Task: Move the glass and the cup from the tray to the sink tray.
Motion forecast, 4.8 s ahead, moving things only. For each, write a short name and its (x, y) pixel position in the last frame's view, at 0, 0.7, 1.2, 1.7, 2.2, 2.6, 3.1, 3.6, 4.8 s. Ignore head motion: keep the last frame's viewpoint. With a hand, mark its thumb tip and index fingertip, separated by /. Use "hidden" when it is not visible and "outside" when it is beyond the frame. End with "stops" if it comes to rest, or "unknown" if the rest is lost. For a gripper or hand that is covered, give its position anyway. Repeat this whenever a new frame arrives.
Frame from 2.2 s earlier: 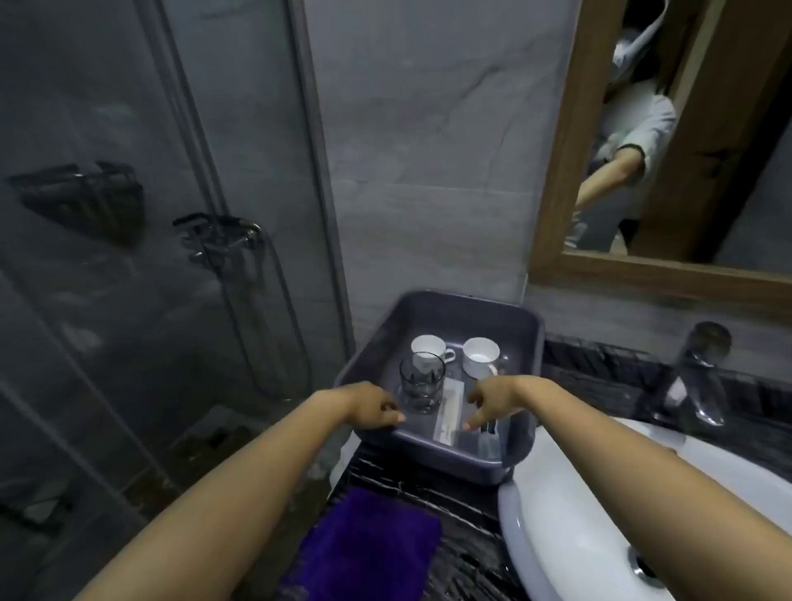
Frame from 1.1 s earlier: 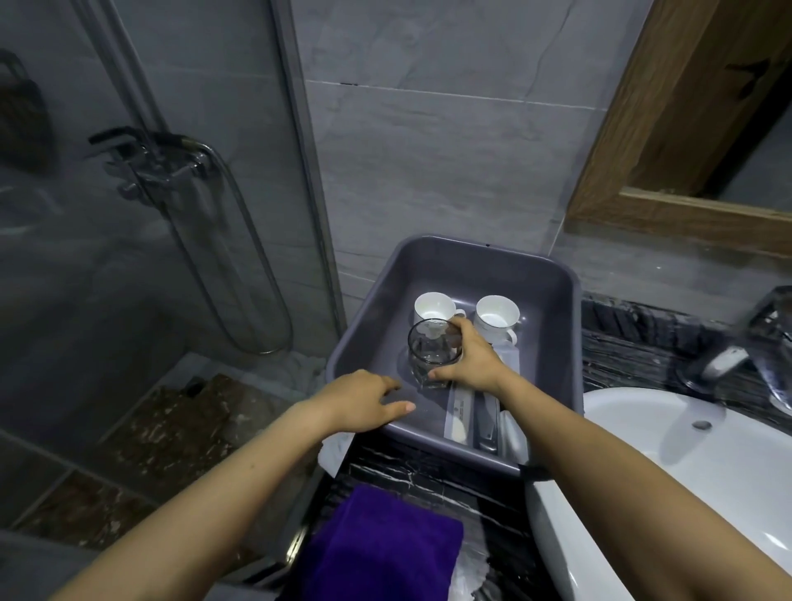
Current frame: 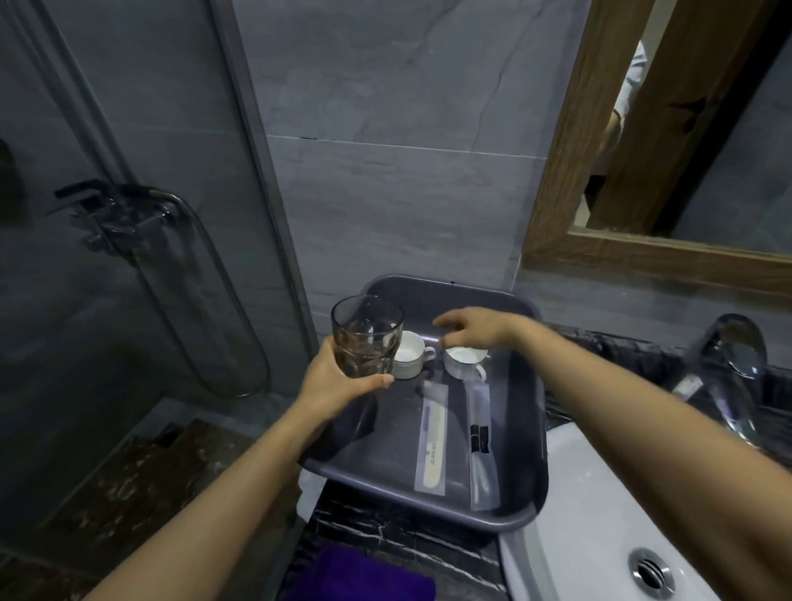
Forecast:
clear faceted drinking glass: (366, 340) (359, 338) (373, 314) (562, 299) outside outside outside outside outside
white cup with handle: (407, 354) (405, 356) (429, 305) (638, 307) outside outside outside outside outside
left hand: (392, 383)/(356, 341) (384, 384)/(359, 342) (400, 361)/(379, 321) (579, 357)/(554, 309) outside outside outside outside outside
right hand: (437, 345)/(434, 322) (425, 355)/(429, 347) (452, 313)/(456, 316) (677, 324)/(678, 329) outside outside outside outside outside

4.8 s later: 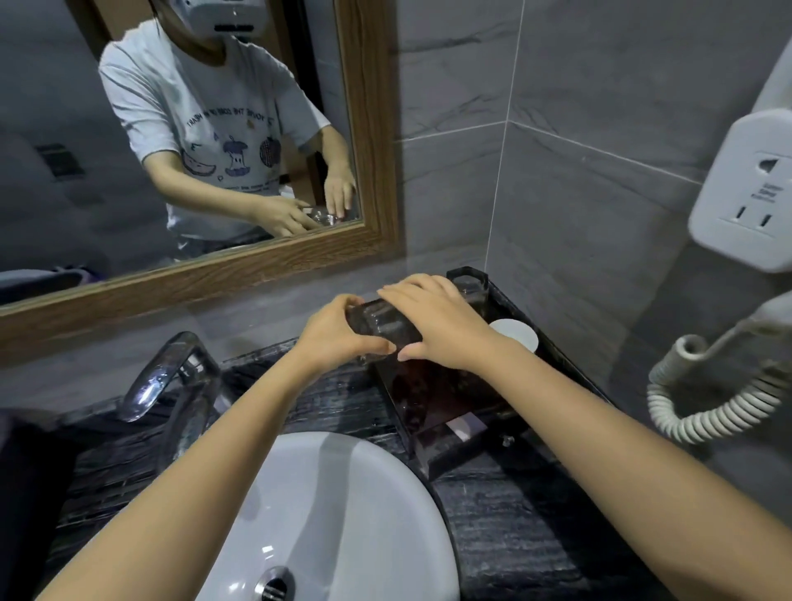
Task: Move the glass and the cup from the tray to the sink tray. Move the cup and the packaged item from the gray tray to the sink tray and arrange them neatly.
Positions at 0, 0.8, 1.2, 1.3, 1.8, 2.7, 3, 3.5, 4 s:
clear faceted drinking glass: (384, 325) (404, 321) stops
left hand: (395, 342)/(364, 297) (415, 321)/(388, 281) (414, 318)/(392, 283) (415, 318)/(391, 282) (372, 373)/(359, 369) outside outside outside outside
right hand: (394, 352)/(379, 282) (396, 340)/(427, 308) (394, 341)/(425, 317) (395, 343)/(425, 321) (395, 380)/(420, 360) outside outside outside/(1, 522) outside

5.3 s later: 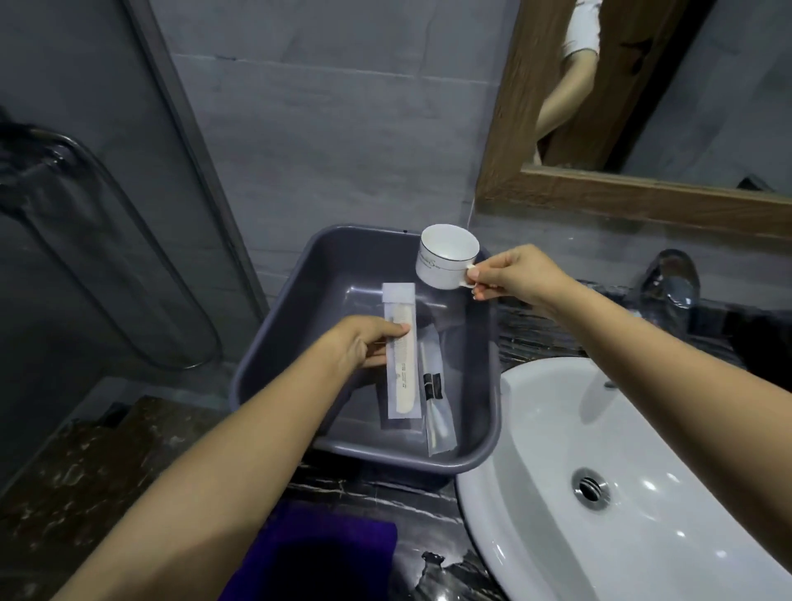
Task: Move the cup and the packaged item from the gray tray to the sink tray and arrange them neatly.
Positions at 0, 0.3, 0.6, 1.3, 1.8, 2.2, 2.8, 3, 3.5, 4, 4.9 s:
white cup with handle: (447, 257) (540, 248) (748, 291) outside outside outside stops
packaged cream comb: (401, 351) (461, 327) (638, 354) outside outside outside outside outside outside outside outside
left hand: (412, 333)/(404, 331) (459, 302)/(455, 296) (624, 321)/(626, 314) outside outside outside outside outside outside outside outside
right hand: (471, 278)/(467, 277) (575, 273)/(566, 279) outside/(787, 335) outside outside outside outside outside outside outside outside

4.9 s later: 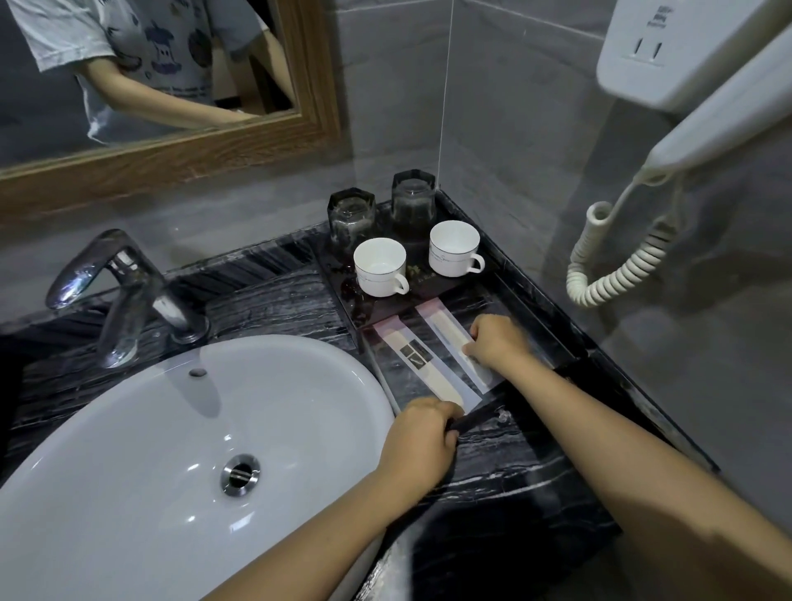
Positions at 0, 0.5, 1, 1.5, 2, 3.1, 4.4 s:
clear toothbrush packet with black label: hidden hidden outside outside outside outside (483, 332)
left hand: (452, 422)/(461, 402) (323, 419)/(321, 401) outside outside outside outside (407, 342)/(388, 316)
right hand: (468, 346)/(475, 341) (380, 385)/(410, 376) outside outside outside outside (518, 342)/(521, 349)

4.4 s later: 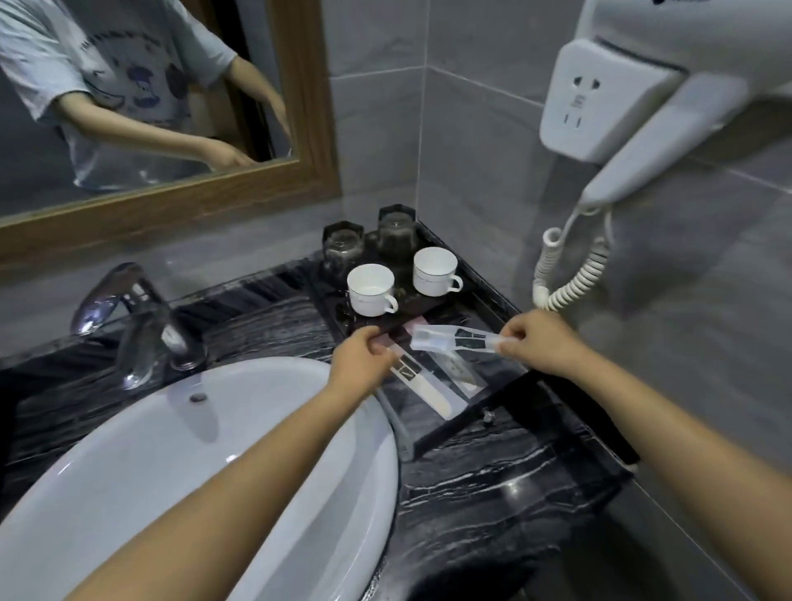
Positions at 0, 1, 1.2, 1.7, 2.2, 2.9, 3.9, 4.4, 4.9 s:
packaged cream comb: (450, 363) (450, 363) (450, 363) (450, 363) (450, 363) (446, 345) (450, 349) (465, 349) (465, 349)
cream toiletry packet with black label: (418, 378) (418, 378) (409, 369) (409, 368) (414, 369) (414, 362) stops
dark acrylic drawer with small knob: (452, 375) (452, 375) (452, 375) (452, 375) (452, 375) (452, 375) (452, 375) (452, 375) (446, 357)
left hand: (400, 353)/(381, 332) (444, 396)/(444, 376) (448, 408)/(450, 373) (431, 410)/(449, 374) (434, 385)/(418, 379) (429, 376)/(418, 370) (435, 402)/(433, 399) (450, 419)/(462, 404) (433, 388)/(421, 360)
right hand: (496, 347)/(499, 353) (485, 382)/(467, 347) (496, 371)/(467, 345) (457, 371)/(463, 355) (471, 366)/(469, 371) (446, 381)/(451, 380) (448, 366)/(457, 362) (509, 404)/(517, 400) (481, 409)/(482, 407)

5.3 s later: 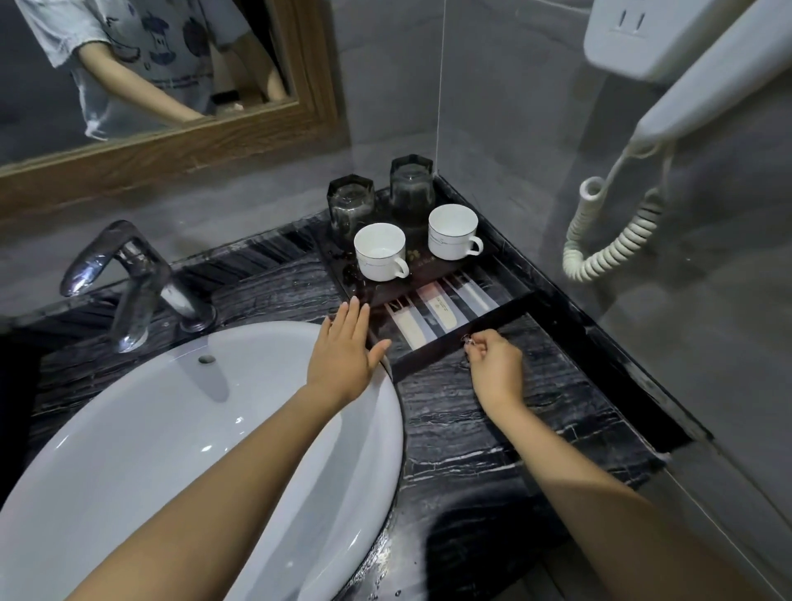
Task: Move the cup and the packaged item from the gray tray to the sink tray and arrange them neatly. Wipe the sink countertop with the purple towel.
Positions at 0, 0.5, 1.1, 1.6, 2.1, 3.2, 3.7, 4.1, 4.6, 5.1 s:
dark acrylic drawer with small knob: (448, 310) (432, 296) (428, 302) (428, 302) (428, 302) (428, 302) (428, 302) (428, 302) hidden hidden
left hand: (384, 339)/(363, 301) (383, 342)/(363, 303) (269, 474)/(271, 431) outside outside outside outside outside outside outside
right hand: (473, 342)/(476, 334) (446, 308)/(450, 308) (353, 434)/(376, 397) outside outside outside outside outside outside outside

